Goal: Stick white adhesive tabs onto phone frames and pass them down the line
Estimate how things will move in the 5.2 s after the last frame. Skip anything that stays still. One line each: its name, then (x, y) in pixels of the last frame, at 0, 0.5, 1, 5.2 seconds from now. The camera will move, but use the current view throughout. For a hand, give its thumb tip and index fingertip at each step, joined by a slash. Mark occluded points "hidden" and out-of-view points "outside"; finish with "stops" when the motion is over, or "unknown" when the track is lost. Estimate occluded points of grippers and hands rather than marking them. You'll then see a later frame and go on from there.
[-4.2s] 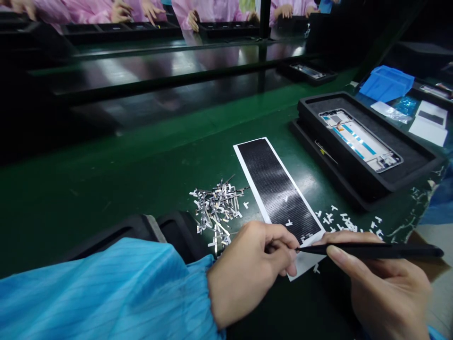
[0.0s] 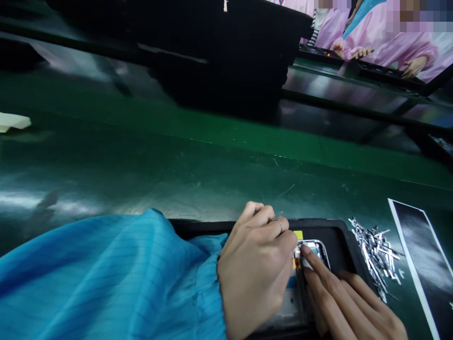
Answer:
black foam tray with phone frame: (273, 279) (273, 279) (273, 279) outside
left hand: (292, 237)/(289, 265) (305, 250)/(293, 259) (302, 243)/(293, 263) unknown

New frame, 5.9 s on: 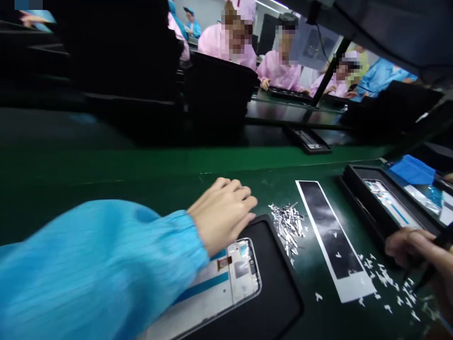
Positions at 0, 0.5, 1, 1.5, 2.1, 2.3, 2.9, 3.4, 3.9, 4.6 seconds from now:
black tweezers: hidden (341, 255) (332, 249) (351, 253) (402, 287) (402, 289) (399, 286) (397, 285) (400, 286) (401, 288)
small flex cable strip: hidden hidden (317, 239) (328, 249) (341, 268) (339, 272) hidden hidden hidden hidden
left hand: (257, 212)/(257, 211) (299, 246)/(294, 252) (305, 237)/(309, 248) (321, 243)/(324, 256) (341, 270)/(348, 278) (339, 269)/(340, 286) (359, 295)/(346, 295) (354, 295)/(346, 296) (356, 288)/(348, 293) (354, 291)/(344, 296)

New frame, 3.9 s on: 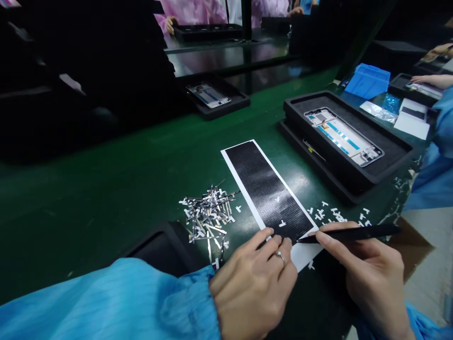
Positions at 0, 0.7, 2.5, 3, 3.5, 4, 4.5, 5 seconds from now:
black tweezers: (350, 233) (351, 234) hidden hidden (349, 288) (323, 328) outside (397, 269)
small flex cable strip: hidden hidden (291, 252) (293, 251) (294, 259) (251, 319) outside outside
left hand: (289, 271)/(295, 264) (292, 270)/(293, 267) (293, 256)/(297, 269) (293, 255)/(299, 270) (289, 255)/(294, 267) (237, 310)/outside outside unknown

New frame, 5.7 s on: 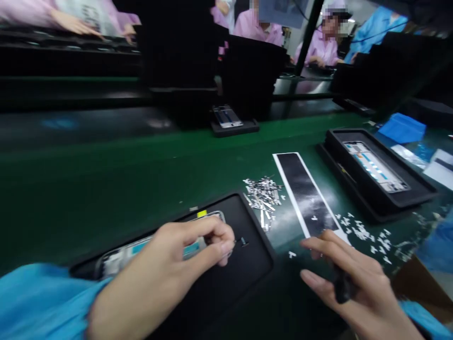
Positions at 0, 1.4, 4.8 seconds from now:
small flex cable strip: (241, 243) (204, 219) hidden
left hand: (231, 241)/(221, 262) (192, 211)/(193, 231) (183, 214)/(194, 233)
right hand: (309, 268)/(302, 250) (213, 243)/(214, 245) (213, 238)/(212, 243)

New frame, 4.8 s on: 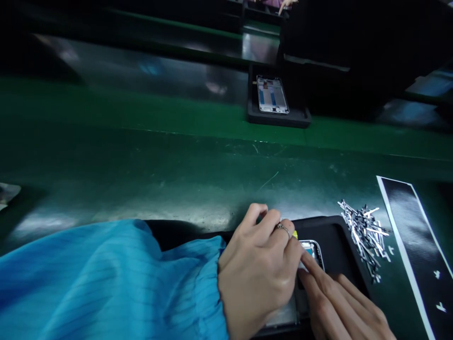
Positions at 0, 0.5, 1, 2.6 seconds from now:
small flex cable strip: hidden hidden (292, 243) (280, 243)
left hand: (289, 239)/(289, 262) (305, 259)/(299, 252) (283, 235)/(277, 257) (265, 236)/(267, 251)
right hand: (320, 288)/(296, 274) (324, 293)/(292, 272) (321, 290)/(292, 270) (306, 292)/(283, 275)

